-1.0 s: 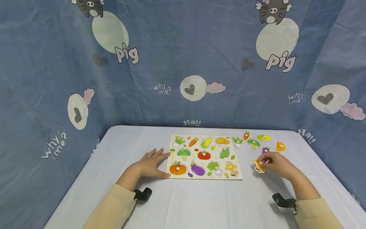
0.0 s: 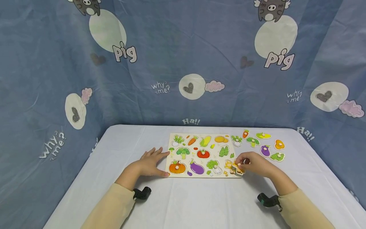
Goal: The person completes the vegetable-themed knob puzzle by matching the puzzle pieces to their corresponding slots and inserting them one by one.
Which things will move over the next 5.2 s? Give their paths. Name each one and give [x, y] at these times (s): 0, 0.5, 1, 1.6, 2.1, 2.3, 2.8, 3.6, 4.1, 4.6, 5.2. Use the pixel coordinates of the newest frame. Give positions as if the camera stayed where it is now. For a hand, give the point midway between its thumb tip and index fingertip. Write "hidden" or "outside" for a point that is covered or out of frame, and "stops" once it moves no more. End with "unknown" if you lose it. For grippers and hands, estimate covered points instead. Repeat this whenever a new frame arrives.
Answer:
orange mushroom puzzle piece: [238, 167] [233, 167] [231, 167] stops
right hand: [231, 166] [226, 166] [223, 166] [223, 166] [224, 165] [226, 162] [235, 155] [249, 145] [256, 143] [258, 146] [258, 149]

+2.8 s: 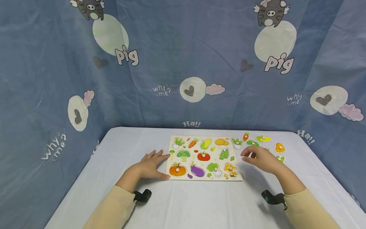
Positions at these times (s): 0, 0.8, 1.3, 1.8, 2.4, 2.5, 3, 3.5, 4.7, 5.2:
purple eggplant puzzle piece: [265, 154] [265, 154] [265, 154] [265, 154] [265, 154] [265, 154] [266, 154] [265, 154] [257, 154] [249, 155]
right hand: [236, 158] [250, 148] [257, 146] [259, 149] [258, 151] [258, 152] [258, 153] [257, 153] [248, 153] [240, 154]

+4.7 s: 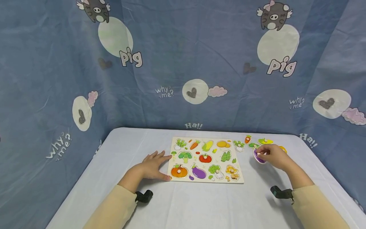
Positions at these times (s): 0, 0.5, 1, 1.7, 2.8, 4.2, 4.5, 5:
purple eggplant puzzle piece: [260, 156] [251, 157] [241, 159] [222, 164] [201, 171] stops
right hand: [250, 155] [242, 156] [232, 158] [213, 163] [194, 170] [190, 172] [192, 170] [203, 167]

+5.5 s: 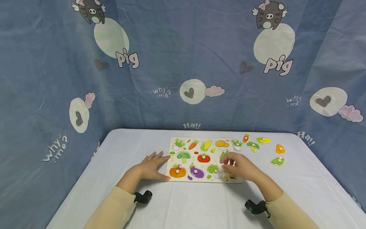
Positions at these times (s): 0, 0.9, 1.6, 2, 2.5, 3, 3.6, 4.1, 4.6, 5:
green pea pod puzzle piece: [278, 162] [278, 162] [278, 162] [278, 162] [278, 162] [278, 162] [277, 161] [275, 161] [273, 161] [268, 159]
right hand: [216, 165] [245, 161] [261, 156] [267, 157] [272, 156] [273, 158] [272, 160] [272, 160] [268, 159] [264, 158]

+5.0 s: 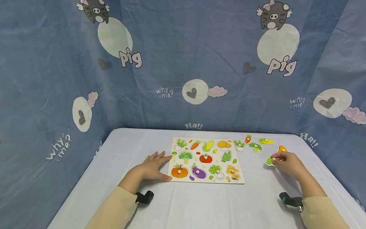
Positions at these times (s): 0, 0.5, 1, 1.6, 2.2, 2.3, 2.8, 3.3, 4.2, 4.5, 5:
green pea pod puzzle piece: [272, 160] [264, 159] [255, 158] [247, 158] [239, 158] [238, 157] [231, 157] [228, 157] stops
right hand: [266, 159] [257, 157] [249, 158] [240, 157] [233, 155] [232, 155] [224, 155] [221, 155] stops

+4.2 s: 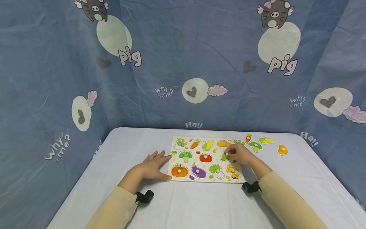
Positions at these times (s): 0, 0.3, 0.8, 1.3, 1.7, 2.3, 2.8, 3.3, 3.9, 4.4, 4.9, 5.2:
right hand: [220, 155] [220, 155] [220, 154] [226, 150] [234, 147] [244, 146] [248, 145] [249, 145] [249, 146] [248, 146] [246, 147] [244, 148]

